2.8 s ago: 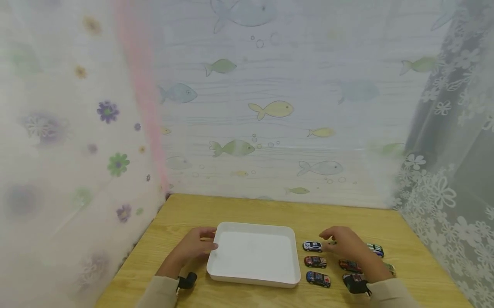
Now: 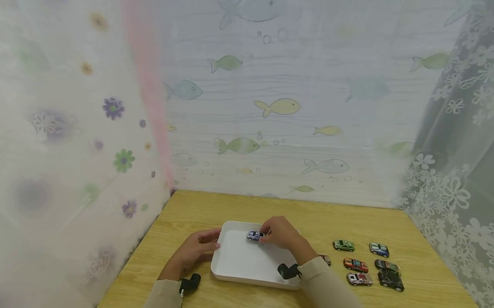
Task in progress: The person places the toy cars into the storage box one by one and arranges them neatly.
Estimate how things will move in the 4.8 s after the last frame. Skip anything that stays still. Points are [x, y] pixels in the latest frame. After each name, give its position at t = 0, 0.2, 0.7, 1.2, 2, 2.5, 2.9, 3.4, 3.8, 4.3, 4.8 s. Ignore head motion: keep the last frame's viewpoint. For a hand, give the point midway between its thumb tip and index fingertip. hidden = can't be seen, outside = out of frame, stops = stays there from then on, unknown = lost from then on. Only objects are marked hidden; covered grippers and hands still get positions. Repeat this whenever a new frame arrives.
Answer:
white and blue toy car: [256, 236] [251, 237] [241, 237] stops
right hand: [258, 239] [253, 239] [243, 238] [239, 239] [259, 235] [298, 242] [315, 249] [319, 255] stops

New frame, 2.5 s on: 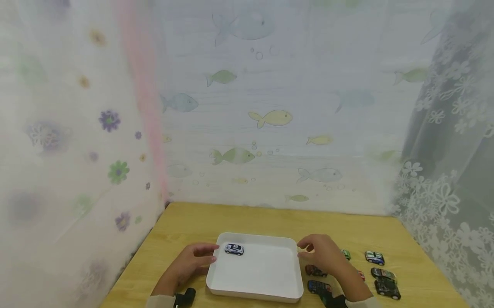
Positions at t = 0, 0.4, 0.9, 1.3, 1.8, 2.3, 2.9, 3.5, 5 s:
red and black toy car: [315, 270] [315, 270] [315, 270] [317, 270] [316, 270] [315, 265] [311, 255] [288, 250] [243, 256]
right hand: [295, 251] [312, 258] [316, 264] [316, 268] [315, 270] [314, 268] [308, 256] [287, 251] [242, 258]

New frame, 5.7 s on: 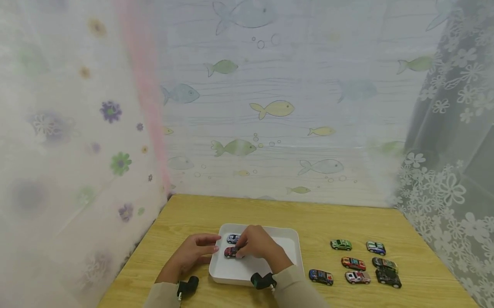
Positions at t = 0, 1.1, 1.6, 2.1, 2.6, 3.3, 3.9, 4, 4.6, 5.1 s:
right hand: [235, 253] [240, 250] [272, 250] [304, 251] [320, 261] [319, 275] stops

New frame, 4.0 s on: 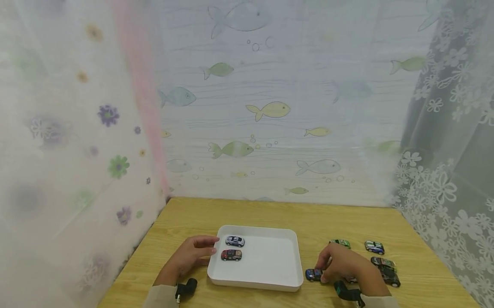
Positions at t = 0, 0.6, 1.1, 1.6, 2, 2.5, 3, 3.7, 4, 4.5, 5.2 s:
dark blue toy car: [316, 275] [316, 275] [315, 275] [314, 269] [310, 260] [290, 245] [263, 245] [237, 257] [234, 264] [232, 268] [231, 270]
right hand: [319, 276] [319, 276] [318, 277] [316, 270] [312, 262] [291, 248] [263, 247] [237, 260] [234, 265] [232, 268] [232, 271]

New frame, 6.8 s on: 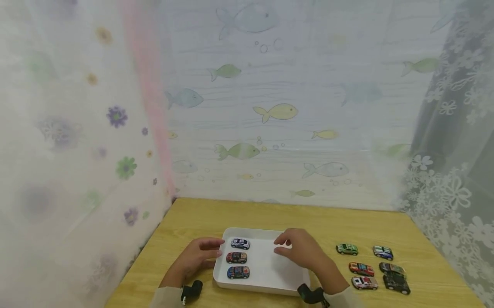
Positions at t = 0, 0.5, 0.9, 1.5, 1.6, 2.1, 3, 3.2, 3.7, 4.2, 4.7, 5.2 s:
bright green toy car: [347, 249] [347, 249] [347, 249] [346, 250] [345, 249] [341, 249] [333, 246] [330, 244] [311, 230] [285, 232] [273, 238] [266, 243]
right hand: [272, 248] [324, 235] [340, 244] [344, 249] [344, 249] [339, 249] [330, 247] [328, 243] [309, 231] [284, 233] [272, 240] [265, 243]

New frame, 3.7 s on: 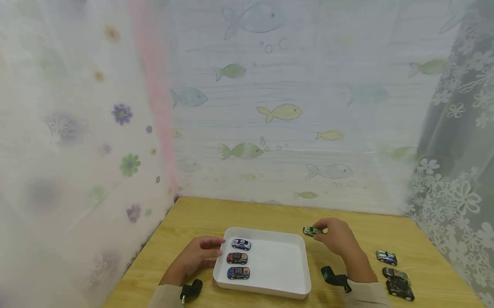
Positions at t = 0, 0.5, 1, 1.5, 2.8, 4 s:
bright green toy car: [313, 232] [287, 233] [274, 239] [267, 244] [267, 249] [267, 249]
right hand: [311, 232] [285, 235] [273, 241] [266, 244] [267, 244] [332, 256]

